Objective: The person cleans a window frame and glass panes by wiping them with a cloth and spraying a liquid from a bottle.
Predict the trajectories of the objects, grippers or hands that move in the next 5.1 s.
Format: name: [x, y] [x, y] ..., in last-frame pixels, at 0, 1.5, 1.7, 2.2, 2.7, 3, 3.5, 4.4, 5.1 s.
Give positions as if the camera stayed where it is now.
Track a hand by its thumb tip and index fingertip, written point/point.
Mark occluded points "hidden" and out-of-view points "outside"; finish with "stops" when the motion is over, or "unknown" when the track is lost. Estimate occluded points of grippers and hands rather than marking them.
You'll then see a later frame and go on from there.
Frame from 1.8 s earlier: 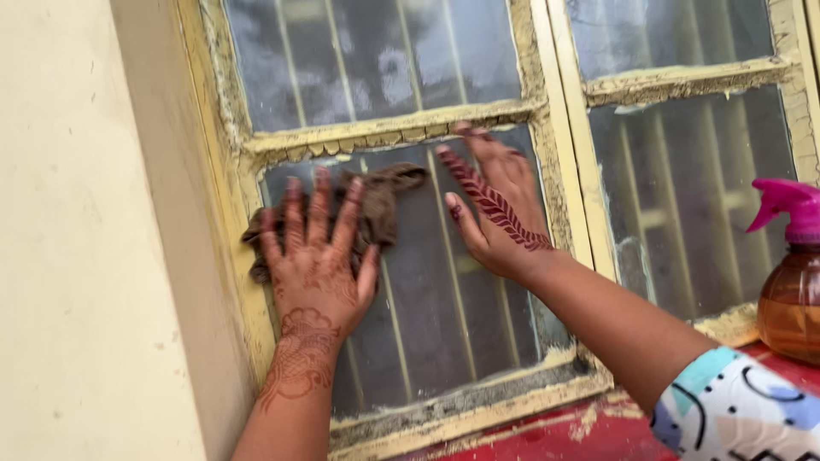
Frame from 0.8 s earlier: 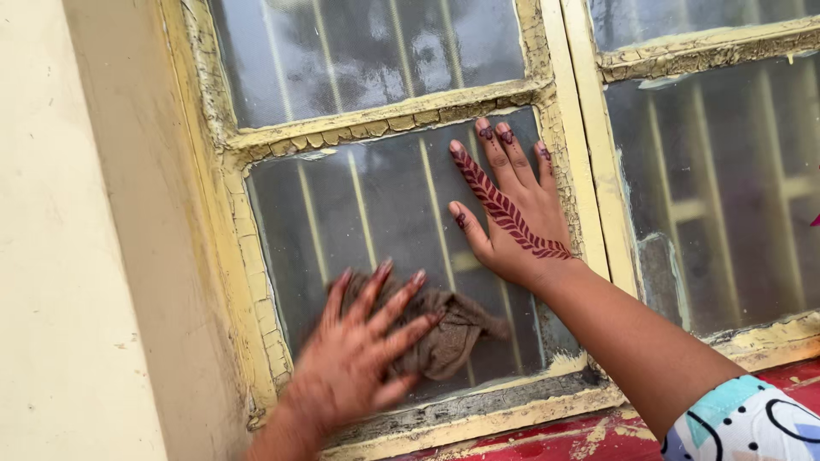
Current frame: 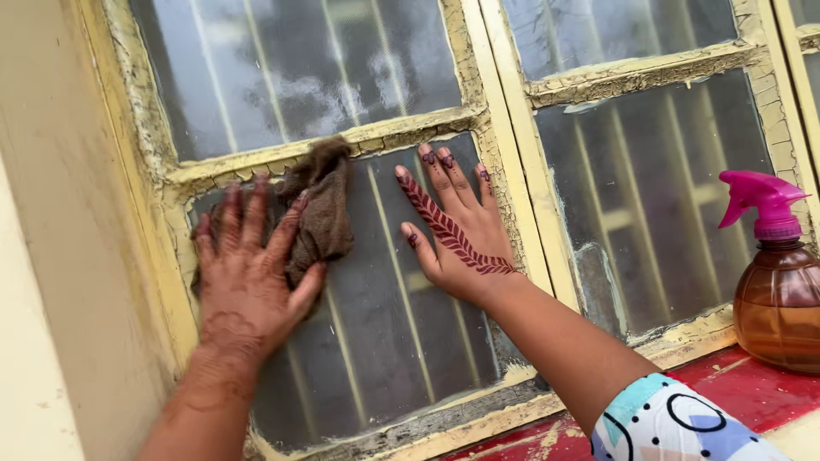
brown cleaning cloth: [292, 220] [382, 362] [294, 225] [364, 326] [380, 398] [286, 230] [300, 193] [368, 358] [352, 278]
left hand: [325, 272]/[305, 198] [375, 389]/[404, 329] [325, 282]/[319, 222] [341, 362]/[385, 304] [362, 426]/[412, 375] [320, 293]/[307, 222] [303, 254]/[309, 179] [349, 367]/[396, 316] [359, 313]/[341, 230]
right hand: [410, 225]/[400, 166] [420, 218]/[400, 167] [419, 219]/[400, 169] [419, 220]/[399, 170] [420, 220]/[398, 171] [420, 222]/[397, 174] [420, 220]/[397, 172] [420, 220]/[397, 174] [393, 260]/[380, 198]

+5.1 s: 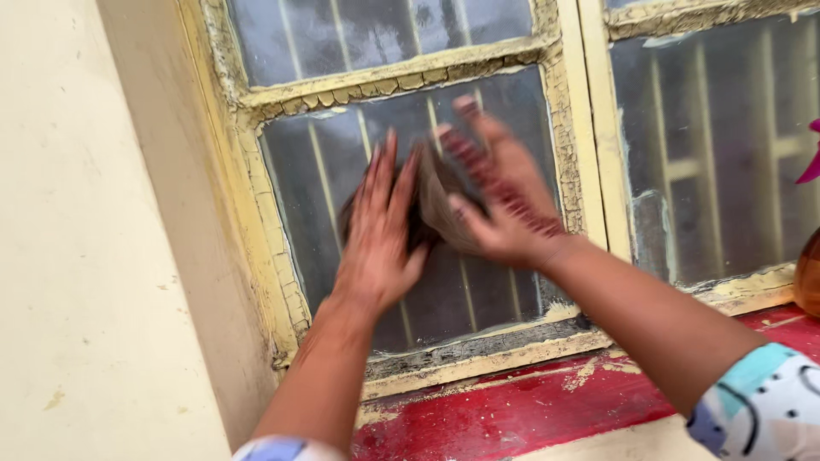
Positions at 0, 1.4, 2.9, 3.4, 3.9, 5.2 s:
brown cleaning cloth: [416, 205] [373, 128] [396, 290] [396, 236] [409, 159] [388, 253]
left hand: [420, 240]/[410, 156] [326, 236]/[294, 185] stops
right hand: [460, 189]/[455, 123] [381, 177]/[374, 127] [431, 310]/[398, 275] [412, 282]/[396, 232] [414, 222]/[416, 157] [411, 282]/[386, 233]

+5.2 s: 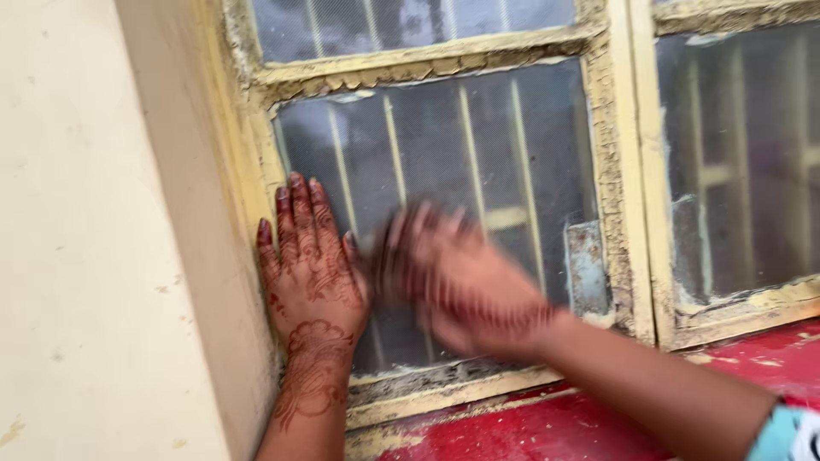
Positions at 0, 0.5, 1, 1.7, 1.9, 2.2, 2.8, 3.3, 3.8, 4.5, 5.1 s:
brown cleaning cloth: [410, 259] [385, 148] [385, 250] [408, 232] [382, 213] [412, 263] [378, 216] [412, 257] [461, 292] [450, 170] [504, 208]
left hand: [343, 237]/[311, 181] [343, 235]/[309, 183] [418, 290]/[380, 188] [465, 281]/[470, 198] [445, 249]/[419, 162] [450, 301]/[455, 218] [419, 266]/[414, 178] [432, 299]/[453, 214] [469, 333]/[512, 257] [485, 228]/[493, 128] [509, 267]/[516, 150]
right hand: [435, 290]/[409, 236] [406, 197]/[393, 145] [404, 278]/[377, 179] [501, 209]/[483, 152] [503, 209]/[486, 154] unknown

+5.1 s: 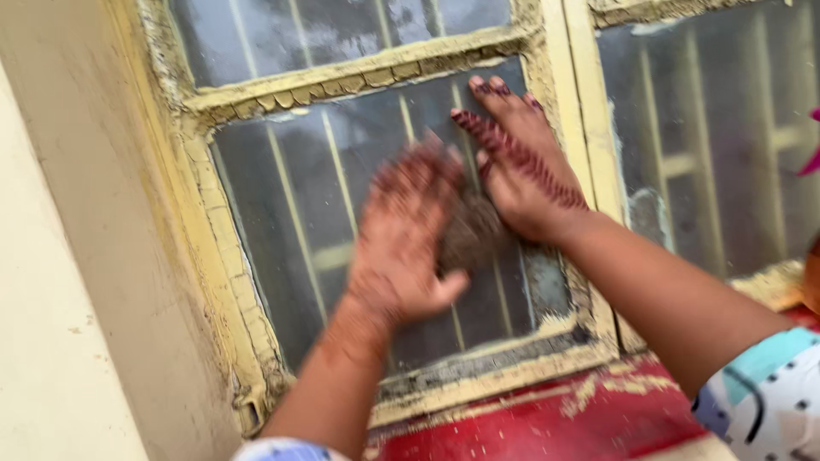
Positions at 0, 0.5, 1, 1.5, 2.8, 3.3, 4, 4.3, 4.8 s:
brown cleaning cloth: [448, 220] [482, 159] [506, 223] [376, 146] [440, 137] [375, 130] [265, 175] [306, 220] [351, 150]
left hand: [461, 279]/[453, 163] [393, 287]/[330, 208] [341, 286]/[306, 228] [338, 291]/[298, 232] [339, 292]/[288, 239] [336, 292]/[290, 238] [320, 316]/[245, 249] [338, 312]/[275, 240] [366, 305]/[273, 248]
right hand: [482, 158]/[459, 105] [479, 214]/[464, 155] [506, 252]/[480, 193] [389, 169]/[380, 143] [432, 195]/[428, 128] [368, 180]/[367, 111] [298, 208]/[275, 165] [352, 251]/[322, 199] [349, 198]/[354, 151]

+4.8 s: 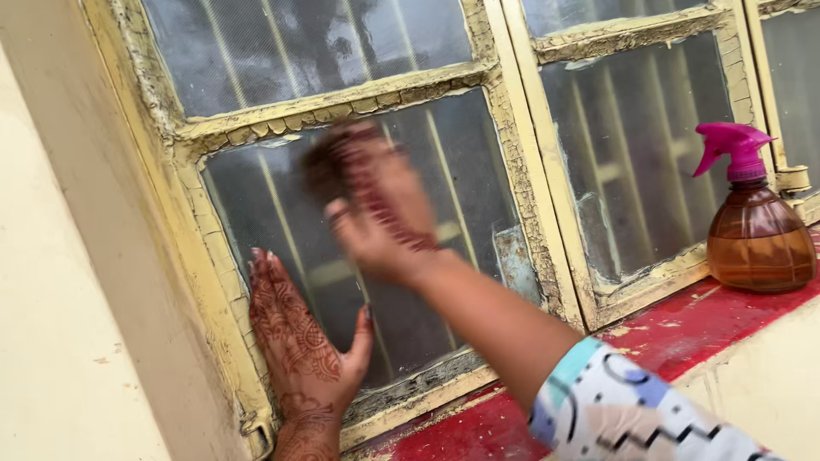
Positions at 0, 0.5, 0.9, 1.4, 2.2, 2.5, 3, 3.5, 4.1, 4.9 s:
brown cleaning cloth: [341, 164] [282, 202] [378, 283] [360, 293] [330, 206] [396, 285] [475, 295] [444, 294] [452, 232] [476, 127]
left hand: [364, 307]/[271, 260] [361, 256]/[300, 168] [385, 347]/[403, 255] [379, 355]/[380, 265] [388, 272]/[356, 181] [390, 343]/[418, 254] [477, 347]/[499, 260] [464, 353]/[457, 278] [408, 278]/[365, 199] [332, 289]/[292, 235]
right hand: [341, 208]/[344, 165] [452, 175]/[452, 113] [443, 182]/[455, 121] [445, 185]/[456, 124] [449, 186]/[460, 124] [445, 187]/[457, 128] [477, 199]/[482, 134] [446, 305]/[412, 252] [436, 290]/[425, 209] [441, 163]/[454, 104]

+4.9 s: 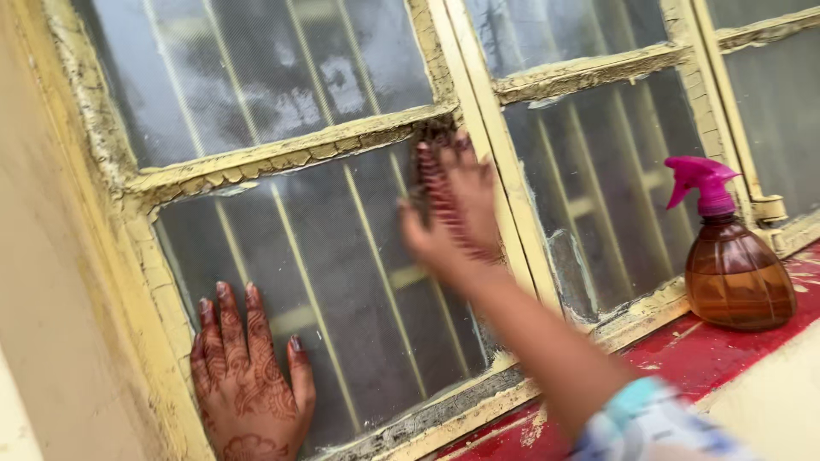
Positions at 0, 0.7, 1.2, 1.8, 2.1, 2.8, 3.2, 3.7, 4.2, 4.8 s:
brown cleaning cloth: [439, 173] [431, 252] [372, 113] [334, 83] [299, 57] outside outside outside outside outside
left hand: [293, 344]/[250, 289] [290, 342]/[243, 288] [300, 339]/[226, 274] [306, 286]/[250, 228] [314, 292]/[261, 243] [252, 131]/[214, 87] outside outside [217, 8]/outside outside
right hand: [405, 209]/[416, 151] [428, 311]/[400, 251] [382, 165]/[343, 110] [335, 88]/[295, 11] [318, 78]/[283, 11] [260, 39]/outside outside outside outside outside

